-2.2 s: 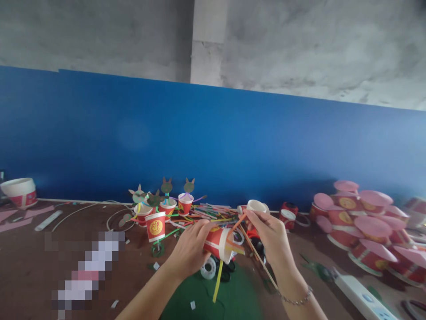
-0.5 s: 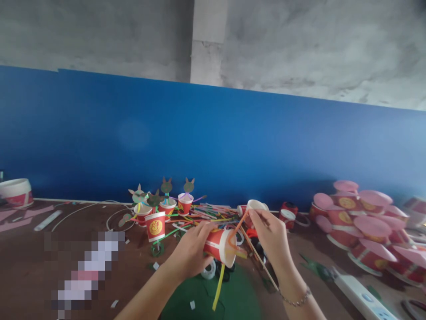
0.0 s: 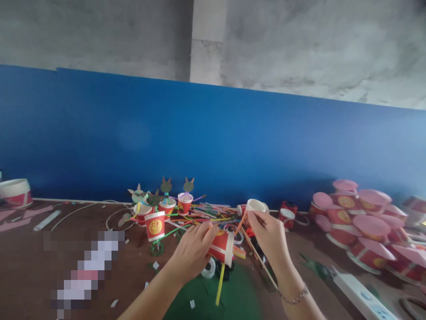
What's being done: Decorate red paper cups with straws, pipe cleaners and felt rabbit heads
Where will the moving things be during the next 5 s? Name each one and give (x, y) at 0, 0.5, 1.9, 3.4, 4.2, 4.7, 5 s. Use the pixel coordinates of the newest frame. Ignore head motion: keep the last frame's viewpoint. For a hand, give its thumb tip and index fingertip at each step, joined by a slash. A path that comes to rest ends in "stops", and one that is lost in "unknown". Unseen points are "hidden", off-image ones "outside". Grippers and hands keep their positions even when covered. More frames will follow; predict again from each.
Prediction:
red paper cup with yellow and orange straws: (222, 245) (222, 246) (221, 245) (208, 242) (210, 235) (215, 234) (214, 231)
left hand: (202, 249)/(219, 229) (203, 250)/(219, 230) (202, 250)/(218, 230) (198, 253)/(217, 255) (212, 261)/(218, 243) (218, 251)/(216, 218) (214, 246)/(214, 220)
right hand: (249, 212)/(246, 221) (248, 214)/(248, 224) (246, 216)/(246, 223) (261, 219)/(261, 216) (252, 220)/(261, 231) (238, 212)/(238, 218) (227, 227)/(229, 230)

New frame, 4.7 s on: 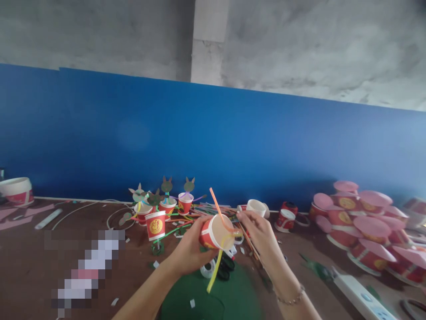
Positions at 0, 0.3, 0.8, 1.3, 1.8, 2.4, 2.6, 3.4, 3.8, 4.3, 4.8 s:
red paper cup with yellow and orange straws: (216, 234) (214, 231) (216, 236) (223, 256) (223, 255) (223, 264) (222, 262) (218, 246) (217, 241) stops
left hand: (218, 251)/(216, 218) (214, 246)/(214, 219) (221, 255)/(220, 224) (222, 294)/(232, 242) (220, 292)/(231, 244) (220, 303)/(230, 257) (222, 299)/(227, 253) unknown
right hand: (239, 212)/(238, 218) (228, 226)/(229, 230) (255, 214)/(258, 232) (236, 222)/(230, 216) (234, 220)/(230, 212) (225, 224)/(225, 236) (225, 225)/(227, 239) (224, 229)/(228, 240) (224, 239)/(226, 248) (226, 241)/(223, 247) (226, 241)/(221, 247)

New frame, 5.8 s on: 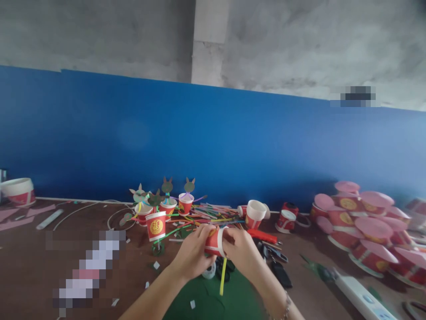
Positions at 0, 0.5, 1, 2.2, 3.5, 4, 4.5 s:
red paper cup with yellow and orange straws: (214, 241) (214, 242) (223, 255) (212, 237) (212, 235) (215, 237) (210, 230)
left hand: (209, 254)/(218, 231) (211, 257)/(219, 232) (222, 273)/(222, 233) (212, 256)/(217, 230) (218, 257)/(220, 227) (221, 261)/(221, 225) (215, 249)/(214, 223)
right hand: (223, 240)/(224, 248) (224, 241)/(222, 250) (224, 229)/(226, 238) (238, 223)/(231, 207) (227, 224)/(222, 220) (229, 219)/(224, 219) (230, 233)/(225, 242)

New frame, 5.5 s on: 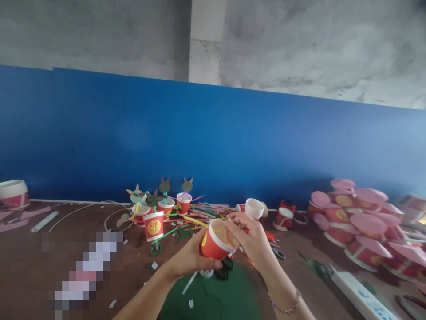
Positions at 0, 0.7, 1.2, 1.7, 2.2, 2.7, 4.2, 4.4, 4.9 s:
red paper cup with yellow and orange straws: (218, 242) (199, 218) (199, 217) (199, 217) (197, 223) (198, 225) (202, 228) stops
left hand: (222, 269)/(222, 231) (203, 221)/(205, 214) (202, 221)/(203, 209) (202, 222)/(204, 212) (200, 220)/(203, 216) (199, 221)/(197, 207) (206, 226)/(207, 223) stops
right hand: (227, 221)/(228, 231) (222, 225)/(223, 242) (207, 255)/(205, 268) (205, 252)/(204, 267) (208, 258)/(207, 268) (217, 278)/(212, 282) (210, 263)/(212, 271) (204, 259)/(207, 268) (206, 254)/(207, 265)

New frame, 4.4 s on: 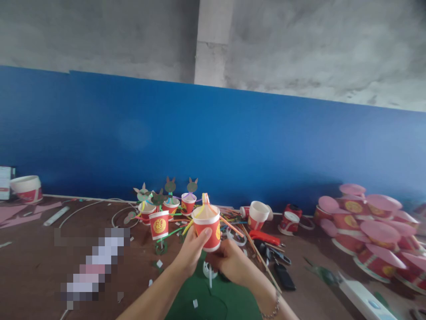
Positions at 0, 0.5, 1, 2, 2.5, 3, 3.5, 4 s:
red paper cup with yellow and orange straws: (207, 228) (206, 229) (211, 230) (222, 245) (220, 242) (220, 248) (219, 247) (212, 239)
left hand: (210, 226)/(212, 223) (209, 225)/(214, 225) (219, 238)/(219, 226) (231, 268)/(234, 235) (228, 256)/(228, 232) (227, 263)/(229, 243) (228, 262)/(229, 251) (216, 245)/(222, 230)
right hand: (209, 259)/(212, 268) (211, 254)/(211, 265) (241, 230)/(233, 240) (223, 239)/(219, 225) (229, 225)/(221, 223) (223, 234)/(227, 246) (222, 231)/(229, 241) (232, 227)/(225, 231)

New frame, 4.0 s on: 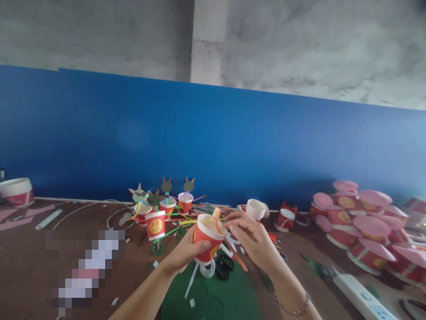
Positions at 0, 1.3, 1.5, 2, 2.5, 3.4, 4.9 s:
red paper cup with yellow and orange straws: (208, 238) (215, 243) (214, 241) (216, 243) (182, 241) (166, 243) (167, 242)
small white tape roll: (208, 268) (208, 268) (208, 268) (208, 268) (200, 268) (208, 265) (217, 243)
black-handled scissors: (224, 265) (224, 265) (224, 265) (224, 265) hidden hidden (225, 239)
left hand: (212, 244)/(218, 229) (223, 263)/(221, 232) (222, 259)/(219, 230) (222, 250)/(225, 237) (183, 236)/(184, 237) (181, 269)/(188, 270) outside
right hand: (228, 225)/(221, 230) (225, 237)/(227, 244) (223, 235)/(224, 236) (223, 216)/(218, 220) (199, 249)/(198, 270) (207, 271)/(201, 258) (214, 245)/(215, 237)

